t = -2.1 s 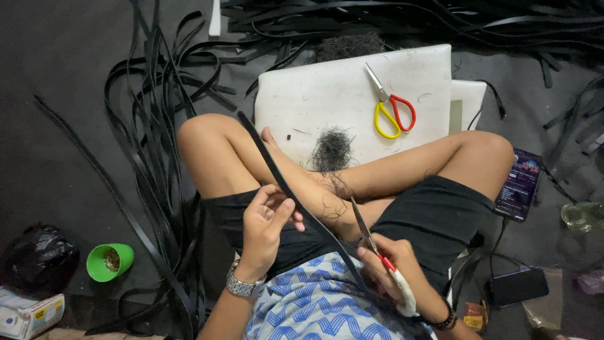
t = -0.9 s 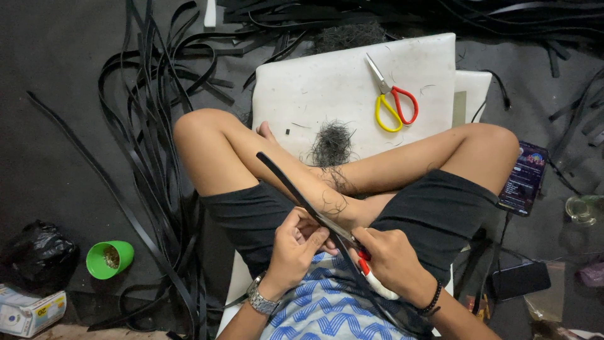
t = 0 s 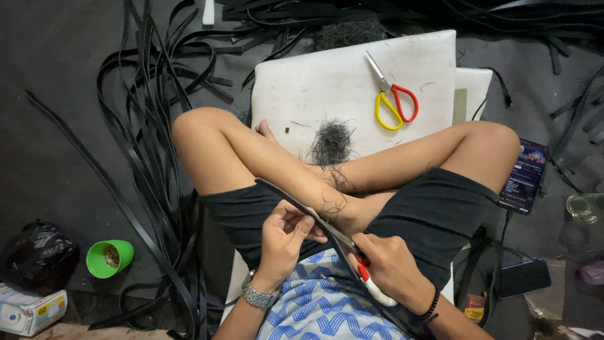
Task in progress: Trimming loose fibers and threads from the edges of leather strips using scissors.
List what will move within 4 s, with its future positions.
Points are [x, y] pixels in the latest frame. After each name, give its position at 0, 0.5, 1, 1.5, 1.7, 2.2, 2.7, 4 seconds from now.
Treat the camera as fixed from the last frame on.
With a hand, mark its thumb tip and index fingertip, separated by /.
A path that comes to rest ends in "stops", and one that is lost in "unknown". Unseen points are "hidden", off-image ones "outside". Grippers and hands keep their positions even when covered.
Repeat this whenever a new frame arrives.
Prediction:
black leather strip: [335, 246] [338, 248] [341, 253] [345, 259] [348, 266] [349, 259] [345, 255] [350, 264]
red and white handled scissors: [361, 263] [359, 260] [360, 259] [361, 258] [361, 257] [373, 256] [375, 256] [362, 256]
left hand: [312, 219]/[310, 215] [318, 226]/[315, 222] [322, 231]/[320, 228] [330, 239]/[328, 237] [335, 246]/[333, 244] [335, 242]/[332, 239] [297, 208]/[300, 200] [318, 224]/[322, 218]

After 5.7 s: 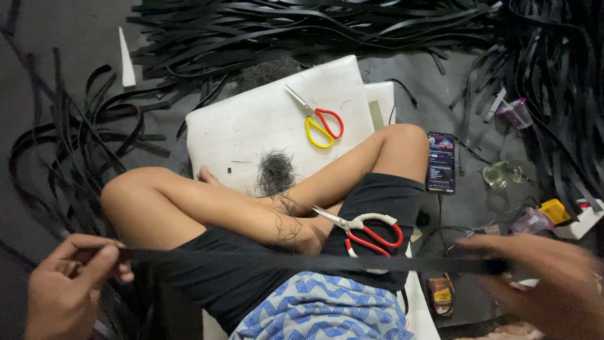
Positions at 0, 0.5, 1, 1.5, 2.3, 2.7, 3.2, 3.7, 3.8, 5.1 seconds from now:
black leather strip: [311, 262] [345, 165] [219, 113] [228, 116] [226, 130] [221, 149] [223, 159] [228, 162] [232, 161] [230, 171]
red and white handled scissors: [363, 230] [363, 230] [363, 230] [348, 233] [329, 274] [320, 274] stops
left hand: [107, 252]/[115, 249] [212, 328]/[212, 332] [233, 216]/[237, 216] [262, 220]/[265, 213] [271, 245]/[252, 212] [275, 250]/[248, 217] [278, 254]/[253, 219] [282, 257]/[260, 223] [289, 261]/[266, 226] [274, 251]/[267, 238]

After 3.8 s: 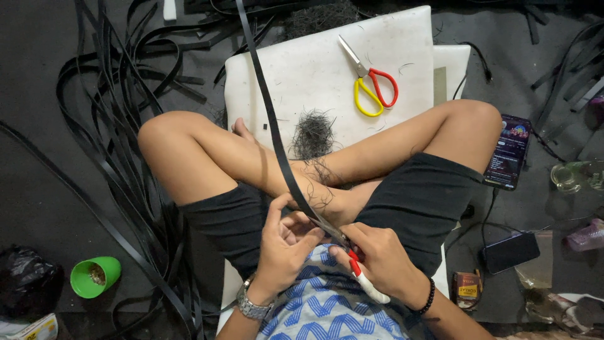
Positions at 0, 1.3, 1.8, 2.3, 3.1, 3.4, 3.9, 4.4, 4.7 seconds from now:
black leather strip: [273, 123] [270, 134] [269, 139] [275, 142] [284, 148] [274, 151] [272, 160] [280, 163] [279, 166]
red and white handled scissors: [353, 256] [350, 259] [352, 261] [352, 262] [371, 255] [363, 262] [354, 263] stops
left hand: [318, 235]/[300, 196] [305, 223]/[300, 209] [305, 225]/[300, 211] [312, 231]/[308, 216] [319, 230]/[316, 216] [291, 211]/[295, 198] [305, 223]/[303, 211] [313, 232]/[311, 220] [312, 233]/[309, 222]
right hand: [335, 253]/[340, 239] [335, 257]/[337, 247] [333, 258]/[340, 251] [337, 261]/[337, 246] [344, 242]/[338, 243] [334, 254]/[334, 255] [335, 257]/[342, 251] [339, 256]/[344, 252] [338, 257]/[347, 257]

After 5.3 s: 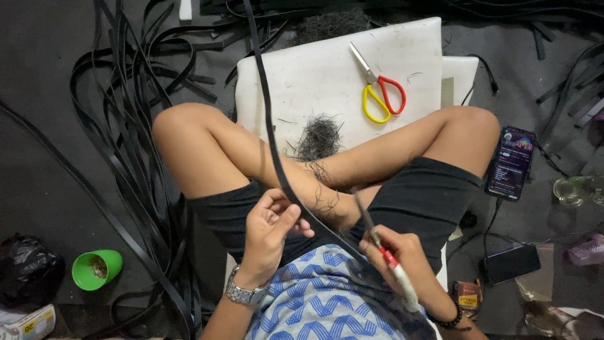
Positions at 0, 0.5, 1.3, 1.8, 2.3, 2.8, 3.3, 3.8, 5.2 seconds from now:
black leather strip: [278, 170] [283, 175] [285, 177] [286, 181] [289, 184] [291, 184] [296, 186] [297, 188] [291, 191]
red and white handled scissors: [388, 258] [361, 265] [373, 259] [395, 261] [362, 258] [362, 255] [381, 263] [371, 266] [380, 274]
left hand: [297, 209]/[297, 198] [313, 221]/[309, 211] [313, 225]/[311, 215] [296, 201]/[297, 190] [314, 218]/[313, 208] [317, 222]/[315, 214] [299, 202]/[303, 193] [317, 217]/[316, 209] [300, 207]/[298, 200]
right hand: [362, 248]/[365, 256] [344, 259]/[350, 258] [347, 247]/[355, 255] [368, 254]/[370, 260] [346, 251]/[354, 254] [347, 247]/[351, 247] [357, 258]/[360, 259] [353, 257]/[356, 250] [361, 268]/[364, 267]

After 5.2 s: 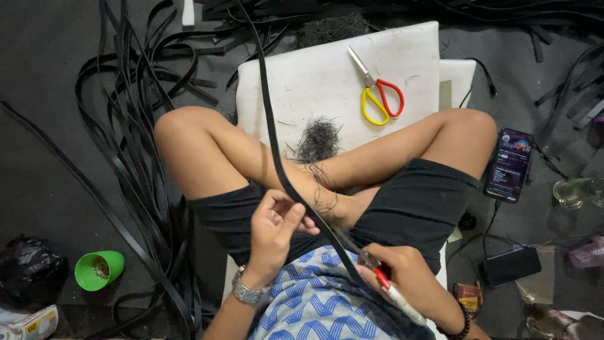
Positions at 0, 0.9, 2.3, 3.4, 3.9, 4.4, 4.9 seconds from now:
black leather strip: [292, 193] [302, 195] [305, 196] [296, 200] [314, 204] [308, 204] [308, 208]
red and white handled scissors: [380, 276] [365, 268] [368, 272] [397, 286] [381, 269] [371, 272] [365, 270]
left hand: [300, 208]/[298, 202] [320, 228]/[317, 222] [318, 221]/[316, 212] [281, 192]/[276, 184] [315, 217]/[318, 210] [319, 221]/[312, 216] [322, 229]/[315, 226]
right hand: [361, 270]/[364, 269] [351, 260]/[354, 256] [354, 268]/[353, 258] [370, 284]/[376, 283] [357, 266]/[360, 264] [353, 268]/[353, 258] [348, 260]/[355, 260]

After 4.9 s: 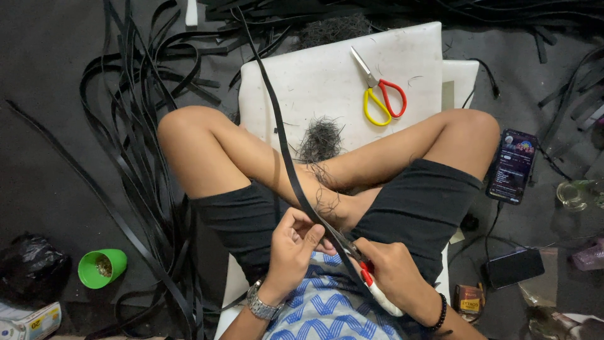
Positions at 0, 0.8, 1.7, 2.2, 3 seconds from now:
black leather strip: [308, 208] [310, 211] [314, 215] stops
red and white handled scissors: [364, 270] [375, 276] [364, 270] [378, 271] [362, 268]
left hand: [322, 228]/[315, 226] [309, 219]/[308, 213] [323, 232]/[318, 230] [323, 235]/[318, 232] [311, 223]/[313, 215]
right hand: [348, 259]/[354, 260] [346, 269]/[348, 274] [350, 262]/[355, 260] [350, 261]/[353, 266] [342, 258]/[351, 258]

